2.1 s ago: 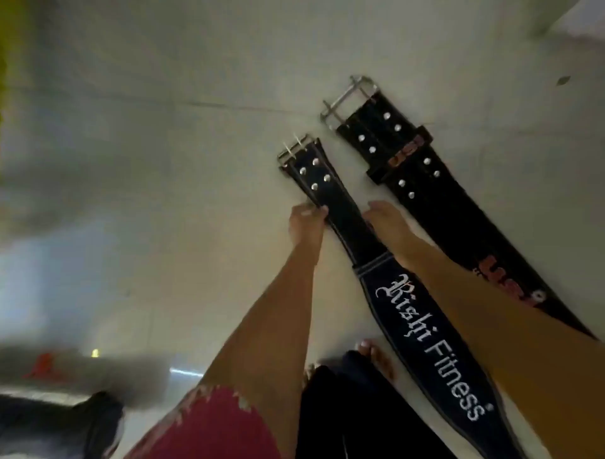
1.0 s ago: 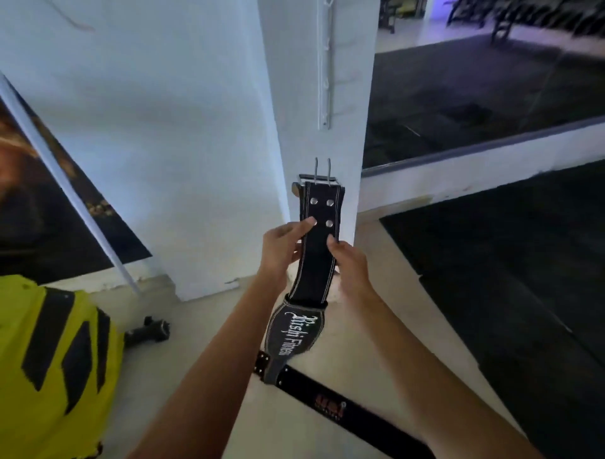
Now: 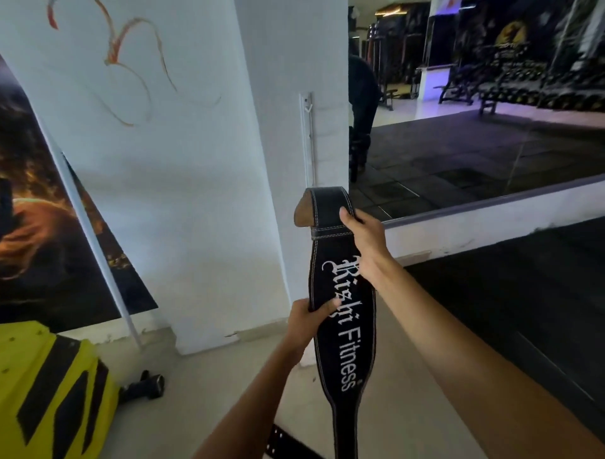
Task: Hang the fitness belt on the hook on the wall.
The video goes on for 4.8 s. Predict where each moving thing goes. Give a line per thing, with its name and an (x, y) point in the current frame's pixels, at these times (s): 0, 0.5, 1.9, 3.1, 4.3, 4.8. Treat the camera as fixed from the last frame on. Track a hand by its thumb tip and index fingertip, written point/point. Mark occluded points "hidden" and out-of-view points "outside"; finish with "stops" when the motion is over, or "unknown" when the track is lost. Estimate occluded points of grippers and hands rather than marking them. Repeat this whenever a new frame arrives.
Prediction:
black Rishi Fitness belt with white lettering: (345, 326) (324, 315) (328, 368) (347, 376) (322, 381) (324, 327)
left hand: (340, 299)/(341, 299) (315, 226)/(320, 233) (337, 277)/(344, 267) (322, 196)/(321, 190) (299, 188)/(307, 186) (307, 155)/(319, 174)
right hand: (336, 208)/(334, 222) (336, 282)/(338, 271) (340, 186)/(333, 205) (336, 304)/(337, 290) (313, 175)/(302, 180) (315, 167)/(305, 169)

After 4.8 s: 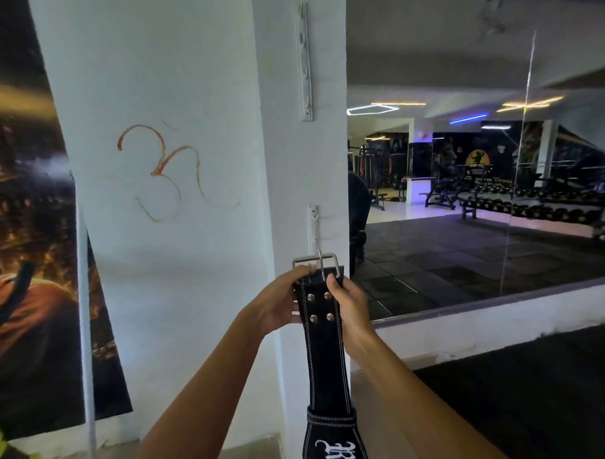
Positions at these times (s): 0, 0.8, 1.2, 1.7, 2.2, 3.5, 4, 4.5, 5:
black Rishi Fitness belt with white lettering: (333, 445) (309, 430) (331, 349) (313, 238) (311, 193) (313, 188) (316, 210) (316, 228) (318, 232)
left hand: (319, 268)/(328, 282) (280, 255)/(305, 277) (295, 198)/(299, 214) (291, 86)/(301, 118) (292, 63)/(296, 82) (304, 77)/(298, 89) (306, 105)/(301, 99) (308, 235)/(311, 233) (309, 292)/(309, 287)
right hand: (325, 276)/(316, 277) (304, 262)/(311, 249) (339, 199)/(326, 223) (331, 84)/(325, 117) (318, 57)/(317, 85) (311, 76)/(313, 87) (311, 101)/(321, 91) (325, 226)/(325, 222) (328, 279)/(331, 276)

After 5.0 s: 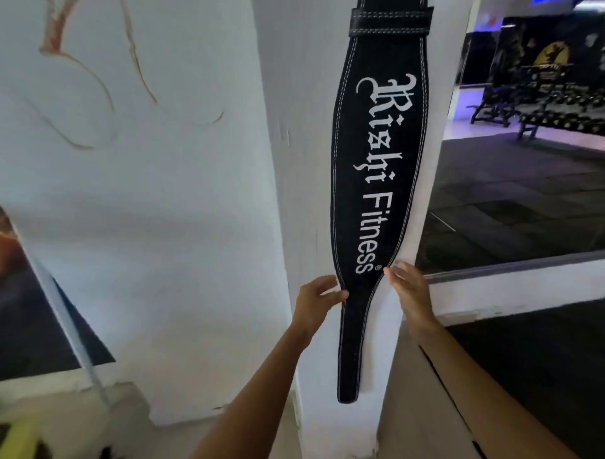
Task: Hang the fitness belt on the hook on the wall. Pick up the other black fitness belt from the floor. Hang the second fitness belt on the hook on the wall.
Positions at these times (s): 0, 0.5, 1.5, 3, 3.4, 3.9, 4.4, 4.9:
left hand: (347, 294)/(346, 281) outside outside outside unknown
right hand: (383, 269)/(388, 262) outside outside outside unknown

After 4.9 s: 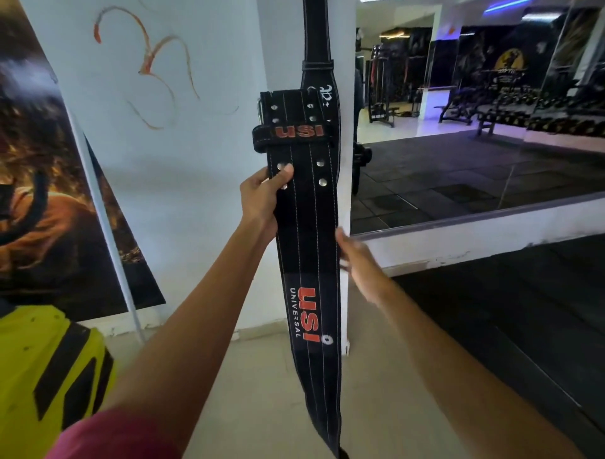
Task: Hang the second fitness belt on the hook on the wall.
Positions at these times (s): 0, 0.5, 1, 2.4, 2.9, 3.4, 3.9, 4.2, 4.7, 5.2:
black USI belt with red logo: (312, 308) (312, 331) (316, 332) (315, 323) (303, 317) (286, 298) (298, 127) (310, 56) (316, 29) (313, 29)
left hand: (294, 170)/(296, 169) (311, 280)/(317, 280) (289, 183)/(292, 183) (287, 143)/(294, 160) (258, 144)/(281, 174) (238, 112)/(262, 141) outside outside outside outside
right hand: (327, 229)/(323, 234) (323, 186)/(319, 184) (334, 212)/(320, 199) (332, 136)/(305, 149) (327, 128)/(306, 161) (308, 108)/(295, 136) outside outside outside outside

